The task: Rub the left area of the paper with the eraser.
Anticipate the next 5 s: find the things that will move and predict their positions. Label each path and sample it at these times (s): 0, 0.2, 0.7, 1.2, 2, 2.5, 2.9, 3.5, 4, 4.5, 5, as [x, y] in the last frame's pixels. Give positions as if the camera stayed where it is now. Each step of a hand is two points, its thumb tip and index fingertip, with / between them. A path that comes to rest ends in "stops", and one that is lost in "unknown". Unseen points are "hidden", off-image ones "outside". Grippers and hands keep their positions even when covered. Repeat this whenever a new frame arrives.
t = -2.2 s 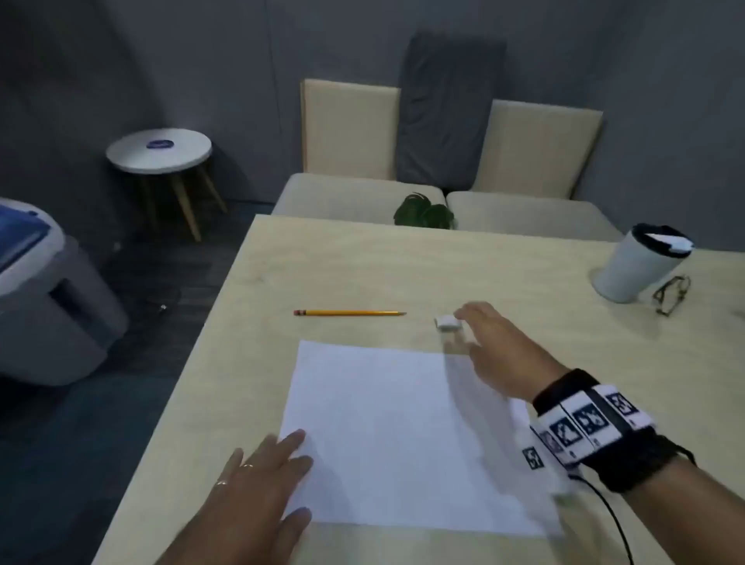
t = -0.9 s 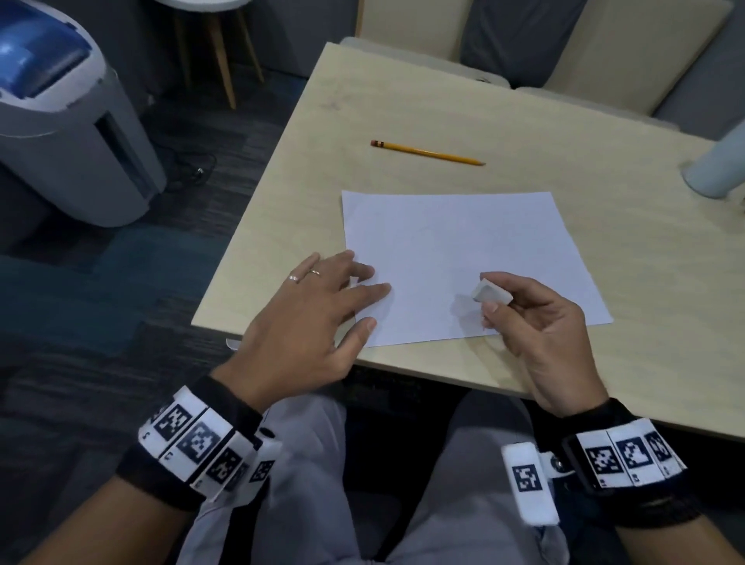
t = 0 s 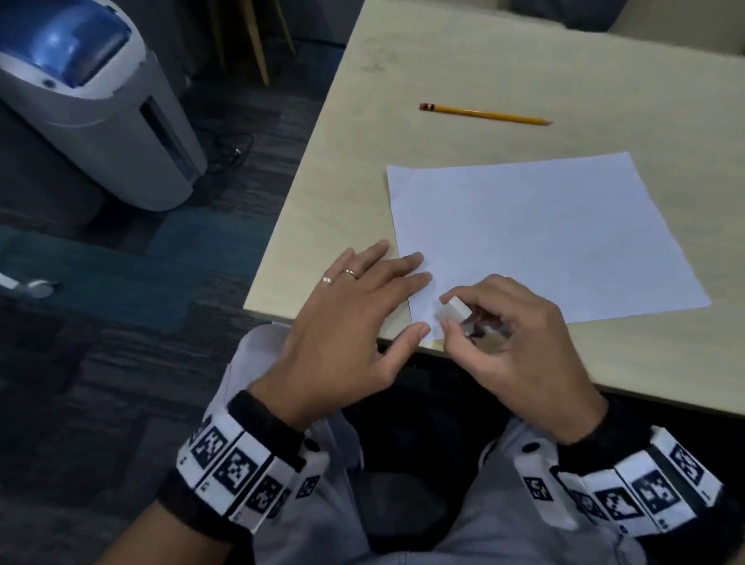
small white eraser: [455, 311] [456, 311] [454, 303] [488, 292] [521, 278] [518, 285] [508, 283] [474, 296] [518, 262] [481, 297] [492, 286]
white sheet of paper: [536, 239] [531, 240] [516, 228] [516, 227] [543, 219] stops
left hand: [423, 325]/[425, 278] [428, 327]/[429, 276] [438, 319]/[435, 269] [439, 322]/[441, 257] [458, 318]/[460, 307] [475, 320]/[466, 263] [475, 318]/[467, 258] [472, 317]/[469, 254] [469, 322]/[468, 261] [471, 323]/[464, 258] [469, 321]/[463, 253]
right hand: [446, 323]/[446, 311] [448, 323]/[447, 318] [439, 317]/[441, 322] [479, 302]/[482, 309] [511, 286]/[514, 277] [506, 294]/[506, 301] [495, 288]/[498, 300] [471, 303]/[472, 308] [533, 269]/[524, 241] [473, 304]/[476, 289] [481, 291]/[492, 299]

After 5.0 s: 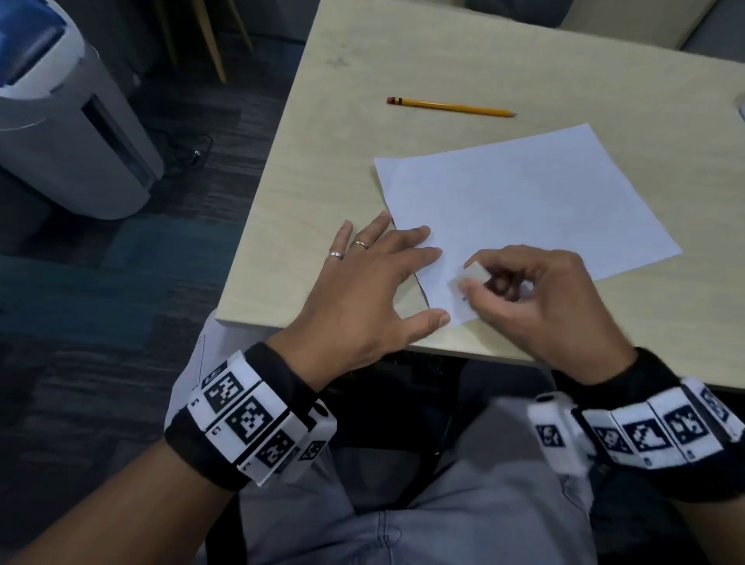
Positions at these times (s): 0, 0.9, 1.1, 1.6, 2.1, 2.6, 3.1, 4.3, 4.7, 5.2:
small white eraser: [471, 277] [498, 281] [519, 263] [476, 296] [461, 313] [459, 294] [490, 281] [480, 265] [489, 262] [466, 280]
left hand: [452, 314]/[440, 246] [451, 314]/[442, 248] [440, 293]/[441, 250] [432, 286]/[438, 249] [434, 287]/[438, 249] [453, 309]/[442, 249] stops
right hand: [462, 283]/[473, 291] [485, 289]/[499, 298] [507, 264]/[512, 270] [464, 305]/[469, 311] [444, 322]/[449, 322] [448, 300]/[445, 308] [477, 288]/[479, 298] [465, 273]/[465, 276] [473, 271]/[473, 278] [453, 291]/[452, 296]

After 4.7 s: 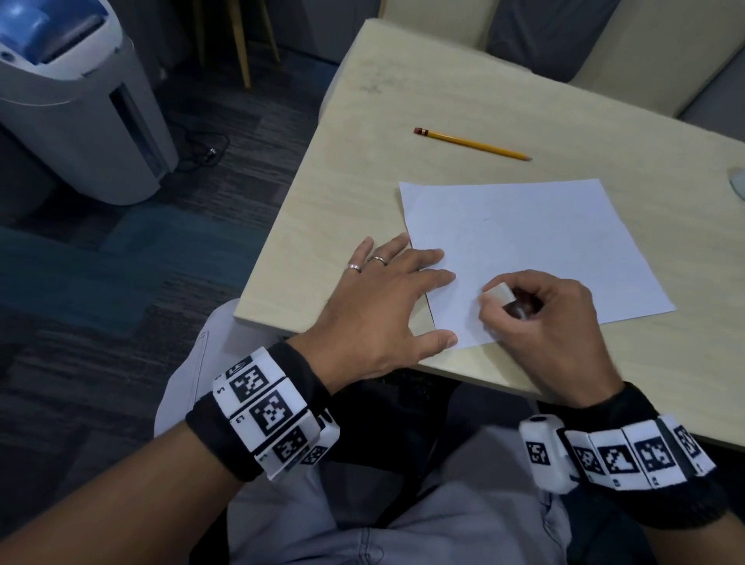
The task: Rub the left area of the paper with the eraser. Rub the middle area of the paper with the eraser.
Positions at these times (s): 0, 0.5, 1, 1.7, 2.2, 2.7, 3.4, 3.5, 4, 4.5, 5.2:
small white eraser: [499, 295] [476, 309] [484, 306] [464, 311] [500, 314] [507, 318] [515, 306] [487, 311] [505, 297] [542, 275] [553, 271]
left hand: [459, 335]/[456, 270] [461, 336]/[457, 271] [461, 337]/[457, 271] [462, 333]/[457, 272] [461, 335]/[457, 271] [458, 335]/[456, 270] [459, 334]/[455, 271] [460, 335]/[457, 271] [458, 334]/[456, 270] [494, 341]/[468, 259] [562, 386]/[533, 296]
right hand: [483, 301]/[483, 308] [462, 318]/[462, 322] [472, 313]/[471, 317] [450, 320]/[452, 331] [485, 319]/[484, 325] [492, 325]/[492, 327] [501, 311]/[500, 312] [473, 318]/[473, 319] [490, 302]/[492, 307] [532, 269]/[523, 275] [543, 264]/[537, 274]

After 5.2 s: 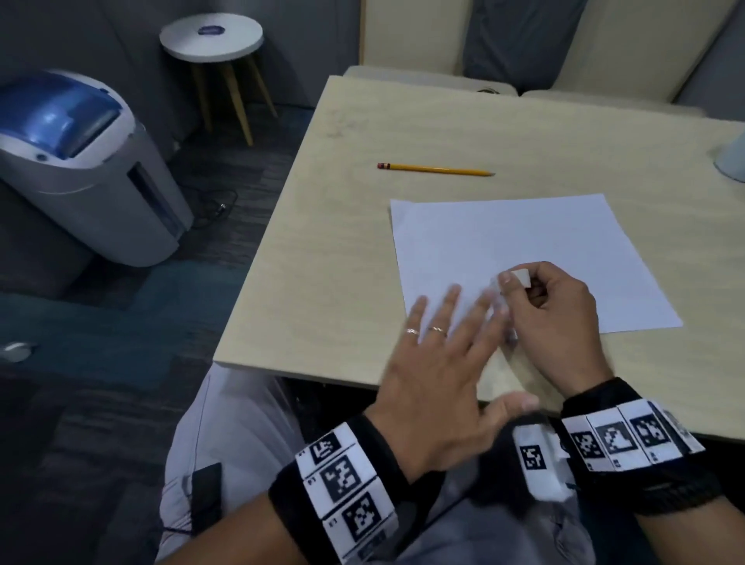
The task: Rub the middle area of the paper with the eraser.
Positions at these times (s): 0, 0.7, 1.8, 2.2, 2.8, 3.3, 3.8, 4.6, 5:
small white eraser: [519, 278] [520, 279] [536, 293] [518, 321] [536, 333] [496, 344] [538, 319] [524, 328] [497, 338]
white sheet of paper: [521, 266] [521, 266] [521, 266] [526, 273] [542, 279] stops
left hand: [530, 394]/[496, 307] [432, 330]/[385, 264] [447, 385]/[446, 337] [459, 352]/[460, 325] [478, 354]/[477, 307] [478, 352]/[475, 307] [472, 350]/[476, 302] stops
right hand: [508, 273]/[505, 284] [506, 276]/[503, 286] [523, 286]/[524, 289] [503, 325]/[505, 327] [522, 341]/[529, 354] [480, 353]/[491, 369] [523, 327]/[533, 341] [514, 334]/[518, 342] [485, 347]/[494, 354]

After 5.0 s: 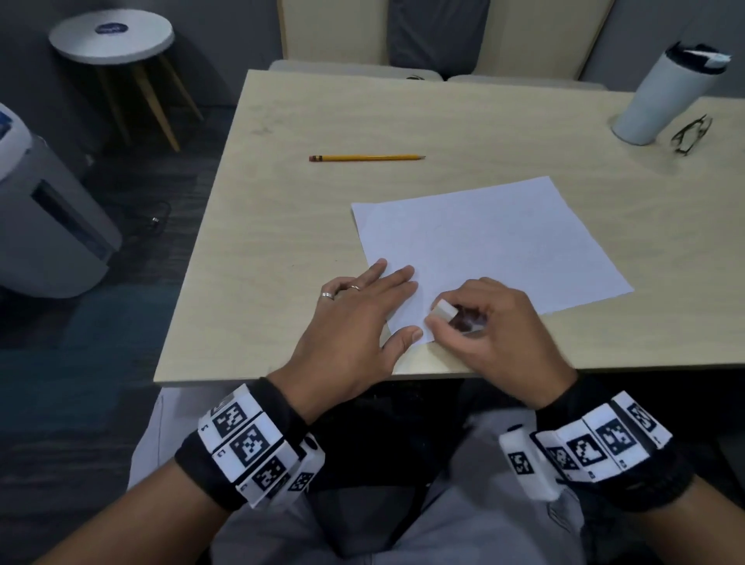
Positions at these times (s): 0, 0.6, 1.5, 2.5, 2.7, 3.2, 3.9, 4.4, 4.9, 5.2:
small white eraser: [442, 312] [467, 305] [463, 300] [442, 305] [440, 305] [447, 302] [473, 309] [465, 298] [459, 301] [447, 305]
right hand: [432, 322]/[442, 328] [455, 308]/[455, 314] [452, 308]/[448, 307] [428, 313]/[431, 312] [427, 313]/[427, 303] [435, 310]/[437, 302] [457, 316]/[460, 313] [450, 308]/[453, 301] [441, 308]/[446, 308] [429, 314]/[433, 311]

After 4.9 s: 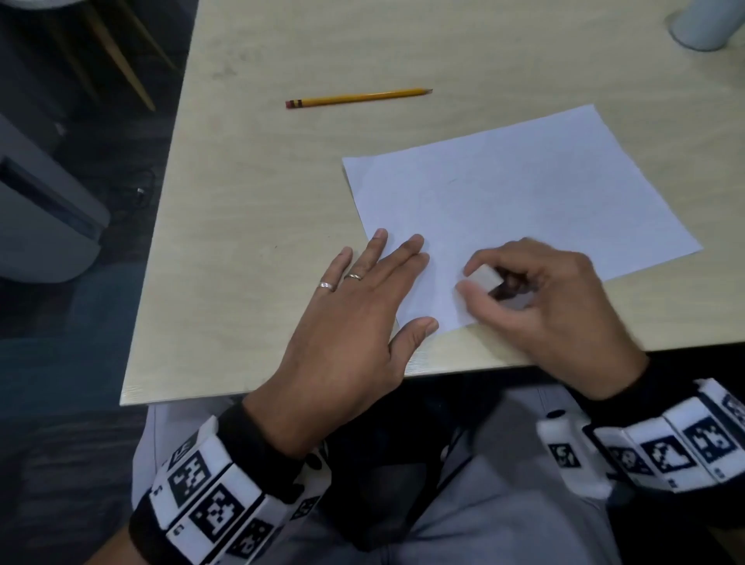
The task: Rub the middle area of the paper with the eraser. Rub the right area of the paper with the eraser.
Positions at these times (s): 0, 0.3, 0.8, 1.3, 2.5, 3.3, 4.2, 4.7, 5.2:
small white eraser: [483, 280] [468, 285] [497, 270] [491, 273] [544, 223] [543, 224] [542, 223] [548, 214] [524, 272]
left hand: [431, 314]/[423, 254] [430, 313]/[423, 253] [430, 314]/[425, 255] [430, 314]/[425, 254] [483, 312]/[405, 225] [418, 314]/[348, 229] [426, 291]/[349, 201] [488, 368]/[469, 274] [448, 295]/[447, 294]
right hand: [460, 289]/[467, 288] [447, 297]/[452, 293] [477, 280]/[482, 280] [471, 284]/[475, 286] [528, 216]/[528, 225] [524, 219]/[526, 227] [524, 218]/[525, 226] [529, 212]/[541, 208] [505, 278]/[510, 286]

